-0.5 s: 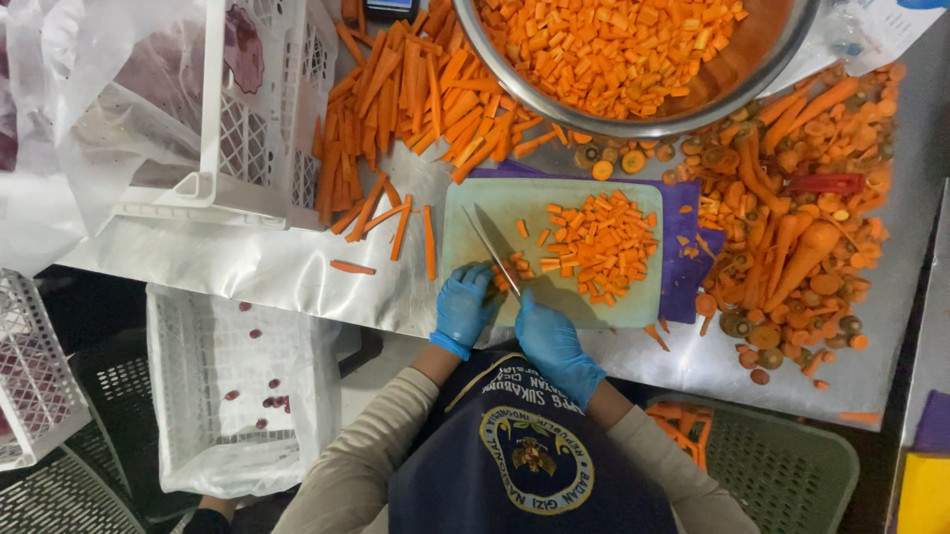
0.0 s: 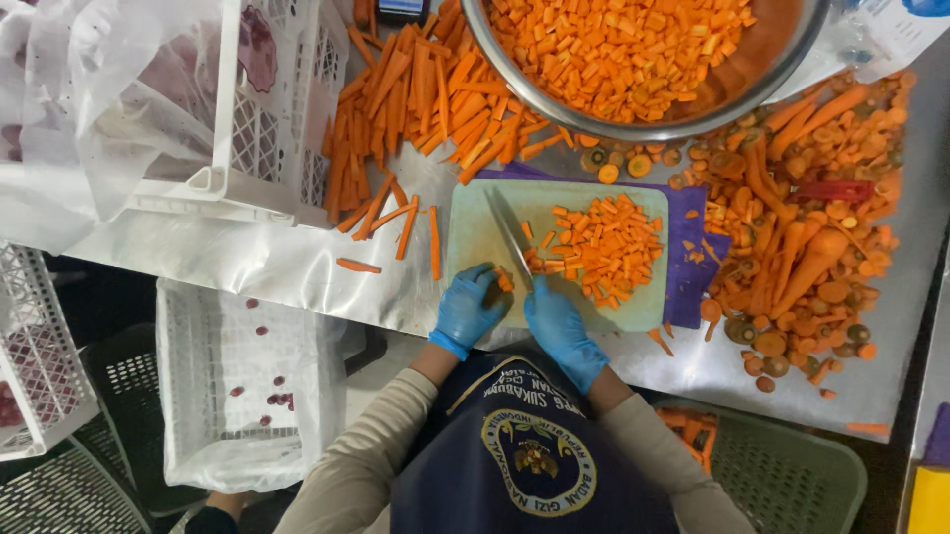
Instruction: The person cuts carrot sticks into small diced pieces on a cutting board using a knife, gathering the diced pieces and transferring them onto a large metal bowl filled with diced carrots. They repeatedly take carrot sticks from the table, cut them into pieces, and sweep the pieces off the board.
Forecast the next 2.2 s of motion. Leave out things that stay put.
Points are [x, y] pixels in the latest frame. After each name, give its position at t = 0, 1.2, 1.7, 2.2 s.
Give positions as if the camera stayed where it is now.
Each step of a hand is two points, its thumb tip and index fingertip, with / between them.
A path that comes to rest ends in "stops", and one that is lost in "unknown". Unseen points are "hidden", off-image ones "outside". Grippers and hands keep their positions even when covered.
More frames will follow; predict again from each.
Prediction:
kitchen knife: [514, 248] [499, 258] [561, 243] [513, 249]
small bunch of cut carrot sticks: [503, 280] [518, 276] [558, 252] [559, 253]
left hand: [503, 299]/[494, 275] [502, 290]/[497, 273] [487, 253]/[479, 219] [375, 169]/[315, 133]
right hand: [528, 299]/[537, 281] [522, 316]/[529, 303] [563, 295]/[578, 282] [532, 294]/[541, 283]

